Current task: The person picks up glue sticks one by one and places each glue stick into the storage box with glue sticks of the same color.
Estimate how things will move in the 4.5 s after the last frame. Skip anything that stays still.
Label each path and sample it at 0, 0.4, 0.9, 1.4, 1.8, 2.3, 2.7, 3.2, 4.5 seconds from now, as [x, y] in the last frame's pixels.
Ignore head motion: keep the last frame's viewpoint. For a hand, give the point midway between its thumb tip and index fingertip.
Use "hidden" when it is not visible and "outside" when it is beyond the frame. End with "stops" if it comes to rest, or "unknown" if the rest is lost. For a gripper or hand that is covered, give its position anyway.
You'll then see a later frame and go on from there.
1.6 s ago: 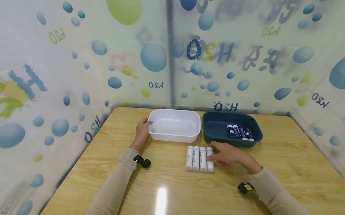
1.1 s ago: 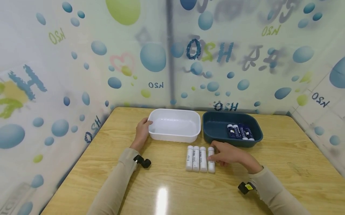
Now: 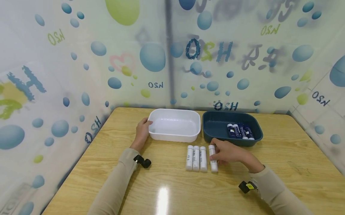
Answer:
white glue stick: [213, 159] [212, 160] [211, 162] [211, 162] [211, 162] [211, 162] [211, 161] [212, 160] [202, 126]
right hand: [207, 154] [205, 155] [204, 156] [204, 156] [204, 156] [204, 157] [204, 156] [204, 154] [197, 121]

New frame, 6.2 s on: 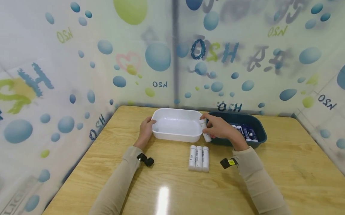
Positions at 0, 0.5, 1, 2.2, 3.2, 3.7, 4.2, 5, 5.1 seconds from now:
white glue stick: [205, 131] [205, 132] [205, 131] [201, 127] [199, 121] [196, 123] [195, 128] [192, 131] [192, 131]
right hand: [199, 126] [198, 127] [198, 127] [195, 121] [194, 116] [192, 118] [191, 119] [188, 125] [188, 125]

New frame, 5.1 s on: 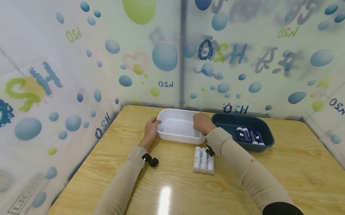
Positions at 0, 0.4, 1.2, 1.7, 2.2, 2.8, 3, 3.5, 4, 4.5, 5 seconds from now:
right hand: [193, 126] [194, 123] [208, 140] [210, 148] [208, 150] [207, 152] stops

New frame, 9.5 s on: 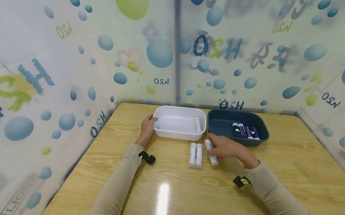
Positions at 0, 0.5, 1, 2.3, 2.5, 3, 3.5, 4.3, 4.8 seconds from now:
white glue stick: [211, 152] [211, 146] [207, 136] [198, 115] [197, 116] [193, 119] [192, 122] [193, 127] [192, 129]
right hand: [204, 148] [204, 141] [200, 131] [192, 112] [191, 112] [188, 116] [188, 118] [189, 121] [189, 123]

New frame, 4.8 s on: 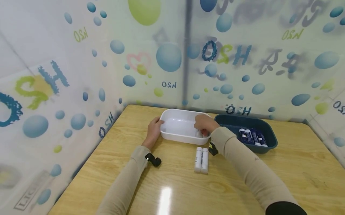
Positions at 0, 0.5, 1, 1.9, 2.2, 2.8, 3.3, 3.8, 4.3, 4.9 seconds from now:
right hand: [195, 126] [193, 124] [197, 126] [229, 137] [245, 127] [250, 127] [239, 131] [213, 147] [204, 151] [201, 155]

